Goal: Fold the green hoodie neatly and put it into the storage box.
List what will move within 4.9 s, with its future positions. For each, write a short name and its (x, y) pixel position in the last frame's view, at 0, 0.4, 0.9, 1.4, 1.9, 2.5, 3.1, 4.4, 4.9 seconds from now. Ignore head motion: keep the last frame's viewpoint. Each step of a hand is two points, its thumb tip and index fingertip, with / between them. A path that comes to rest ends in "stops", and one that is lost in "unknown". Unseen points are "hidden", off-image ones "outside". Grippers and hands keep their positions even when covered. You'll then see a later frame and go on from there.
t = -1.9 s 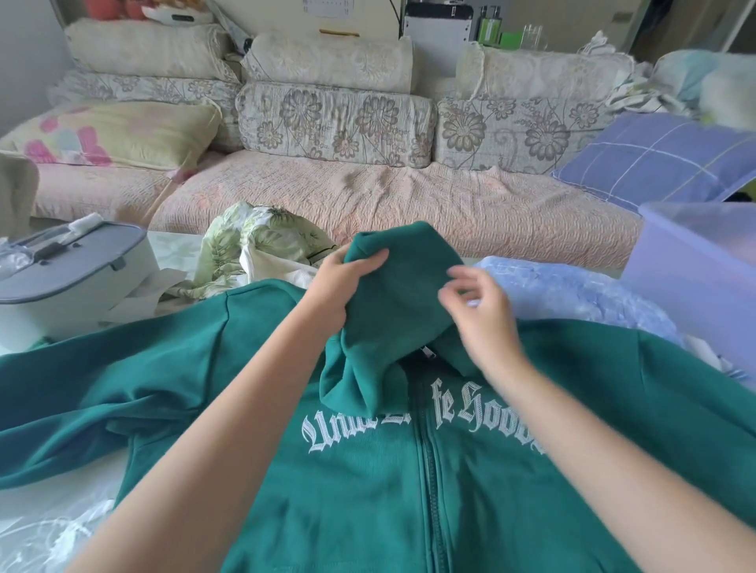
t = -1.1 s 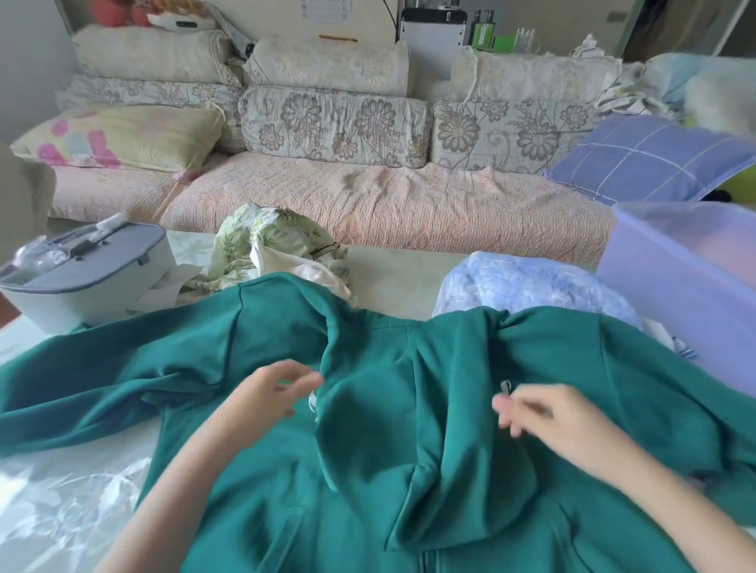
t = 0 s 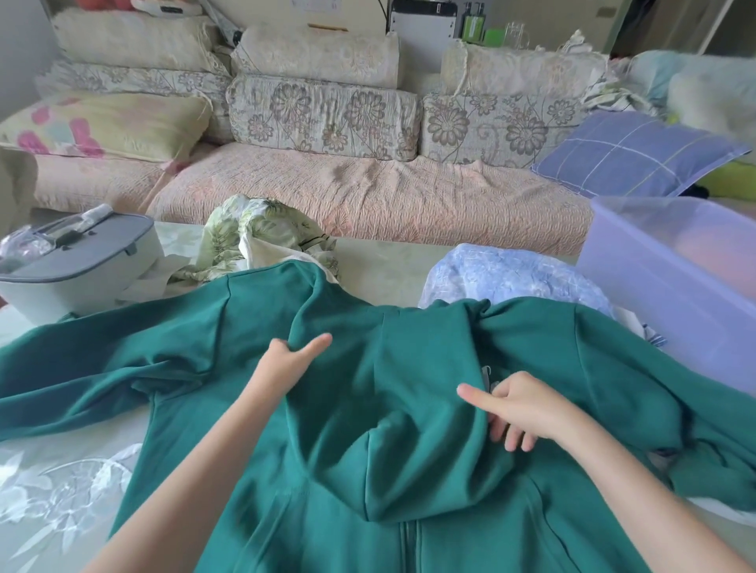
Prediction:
green zip-up hoodie: (399, 423) (401, 427) (402, 427) (398, 426) (397, 415) (396, 405) (401, 430) stops
left hand: (333, 331)/(305, 355) (318, 334)/(330, 345) (324, 403)/(305, 398) (317, 327)/(307, 332) (316, 278)/(312, 270) (387, 339)/(381, 308) (318, 420)/(296, 408) (378, 452)/(371, 398) (374, 459)/(386, 428)
right hand: (457, 390)/(489, 427) (474, 363)/(448, 350) (462, 435)/(468, 406) (482, 319)/(491, 334) (482, 286)/(484, 297) (425, 339)/(428, 316) (414, 500)/(400, 435) (408, 479)/(405, 416) (400, 481)/(390, 433)

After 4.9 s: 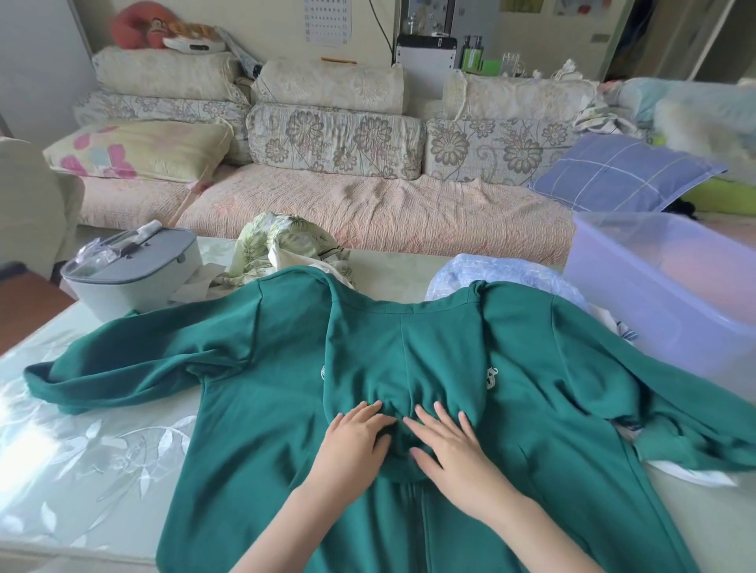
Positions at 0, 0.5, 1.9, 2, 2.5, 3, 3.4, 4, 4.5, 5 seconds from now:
green zip-up hoodie: (410, 413) (410, 413) (391, 393) (387, 392) (401, 393) (406, 398) (407, 395) (418, 404) stops
left hand: (388, 427)/(397, 403) (312, 427)/(325, 409) (107, 352)/(97, 329) (156, 358)/(156, 331) (227, 440)/(236, 432) (191, 396)/(225, 377) (239, 343)/(269, 315) (303, 305)/(298, 304) (314, 261)/(300, 247) (275, 294)/(258, 298)
right hand: (409, 443)/(401, 407) (343, 431)/(336, 406) (192, 356)/(186, 357) (207, 314)/(197, 334) (228, 348)/(249, 342) (364, 357)/(376, 329) (329, 357)/(339, 355) (437, 344)/(460, 337) (488, 307)/(500, 303) (475, 319)/(479, 323)

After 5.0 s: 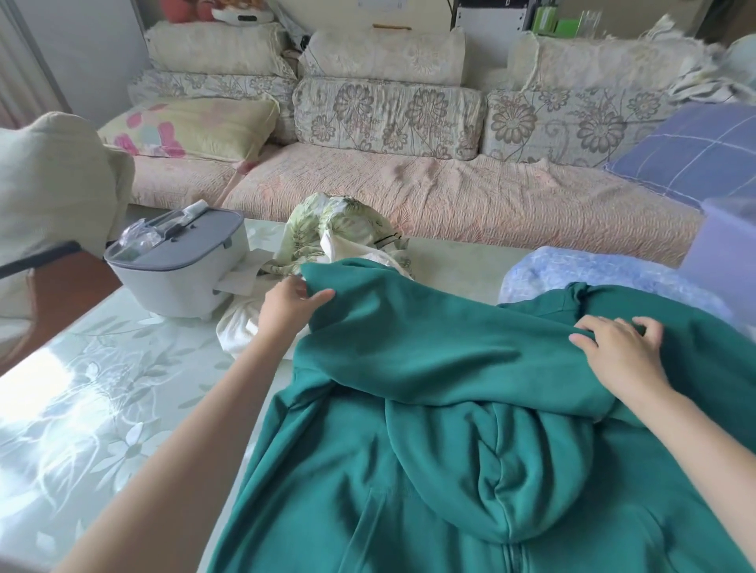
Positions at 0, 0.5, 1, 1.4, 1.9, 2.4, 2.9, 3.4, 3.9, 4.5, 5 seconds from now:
green zip-up hoodie: (487, 428) (489, 427) (487, 426) (484, 427) (484, 427) (484, 427) (484, 427) (489, 439) (506, 446) (494, 442) (495, 440)
left hand: (330, 288)/(310, 291) (320, 271)/(293, 291) (320, 306)/(288, 275) (383, 362)/(372, 313) (413, 381)/(400, 335) (549, 420)/(552, 386) (612, 401)/(606, 382) (665, 424)/(644, 400) outside (637, 396)/(661, 386) (715, 459)/(639, 421)
right hand: (575, 330)/(578, 336) (556, 321)/(567, 324) (573, 334)/(578, 315) (530, 379)/(537, 338) (535, 380)/(539, 346) (585, 419)/(568, 386) (718, 448)/(688, 424) outside outside outside/(750, 363) (680, 337)/(674, 338)

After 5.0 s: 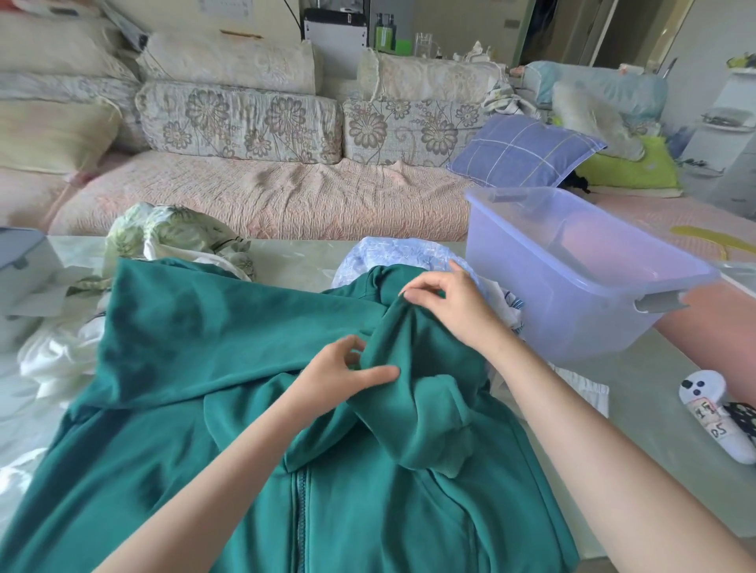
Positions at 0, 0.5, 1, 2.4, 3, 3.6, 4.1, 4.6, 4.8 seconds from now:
left hand: (403, 371)/(381, 358) (284, 310)/(271, 304) (227, 358)/(211, 355) (218, 288)/(212, 296) (222, 319)/(228, 304) (463, 291)/(455, 265) (435, 235)/(426, 260) (435, 254)/(432, 235) (428, 266)/(425, 236)
right hand: (403, 293)/(400, 294) (399, 303)/(400, 310) (381, 338)/(377, 323) (462, 250)/(456, 265) (456, 285)/(469, 284) (460, 365)/(480, 373) (483, 368)/(496, 386) (476, 378)/(490, 383) (476, 379)/(491, 375)

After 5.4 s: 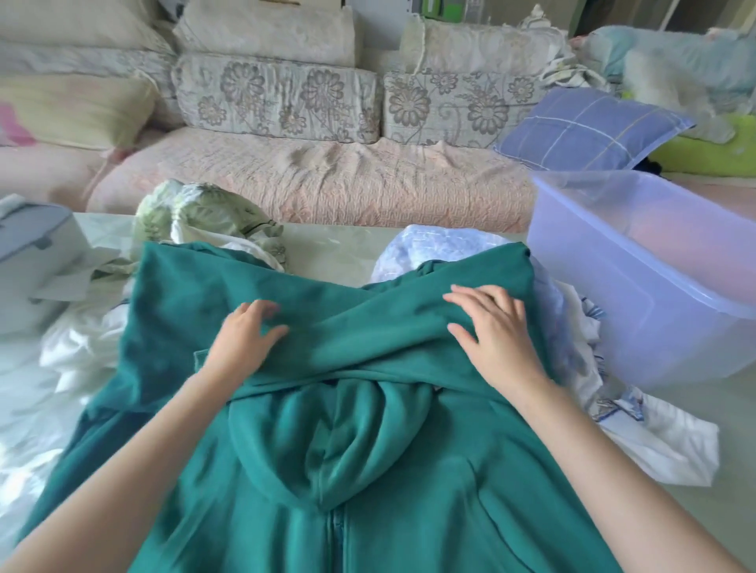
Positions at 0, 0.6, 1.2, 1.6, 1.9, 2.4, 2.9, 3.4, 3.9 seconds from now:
left hand: (285, 330)/(275, 314) (256, 277)/(232, 272) (223, 299)/(210, 297) (223, 335)/(211, 294) (296, 373)/(297, 335) (270, 368)/(272, 334) (245, 433)/(252, 387) (100, 440)/(44, 419) (91, 410)/(88, 408)
right hand: (451, 325)/(447, 297) (425, 319)/(436, 275) (433, 388)/(423, 374) (398, 376)/(387, 350) (363, 388)/(360, 356) (347, 378)/(348, 360) (340, 388)/(343, 360) (239, 427)/(252, 390) (168, 383)/(174, 371)

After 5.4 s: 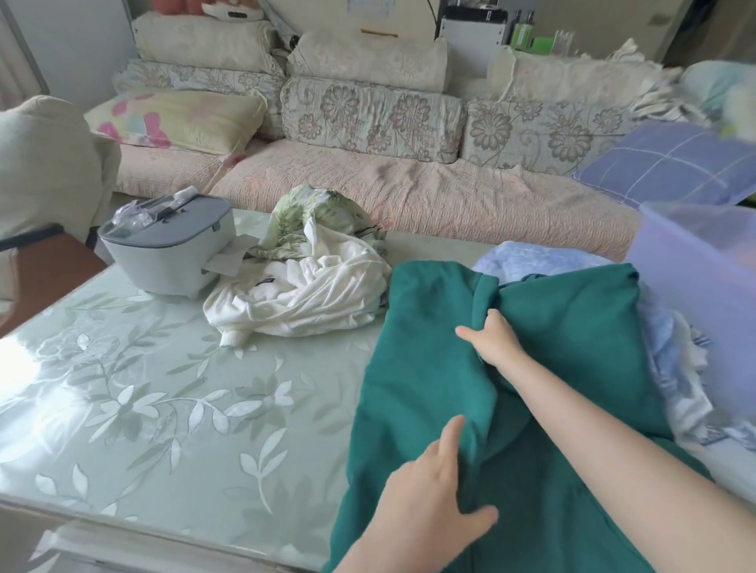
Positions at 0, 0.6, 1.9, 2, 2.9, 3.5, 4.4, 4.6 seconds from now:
green zip-up hoodie: (508, 413) (509, 420) (524, 450) (524, 450) (524, 450) (523, 462) (530, 465) (530, 465)
left hand: (492, 489)/(461, 397) outside/(482, 522) (382, 491)/(369, 445) (374, 488)/(349, 459) outside/(355, 549) outside/(419, 508) (499, 420)/(498, 373) (537, 423)/(540, 371)
right hand: (458, 327)/(476, 323) (463, 329)/(478, 307) (398, 386)/(373, 368) (393, 389)/(355, 374) (388, 397)/(368, 357) (475, 421)/(501, 383) (530, 421)/(517, 387) (620, 411)/(644, 390)

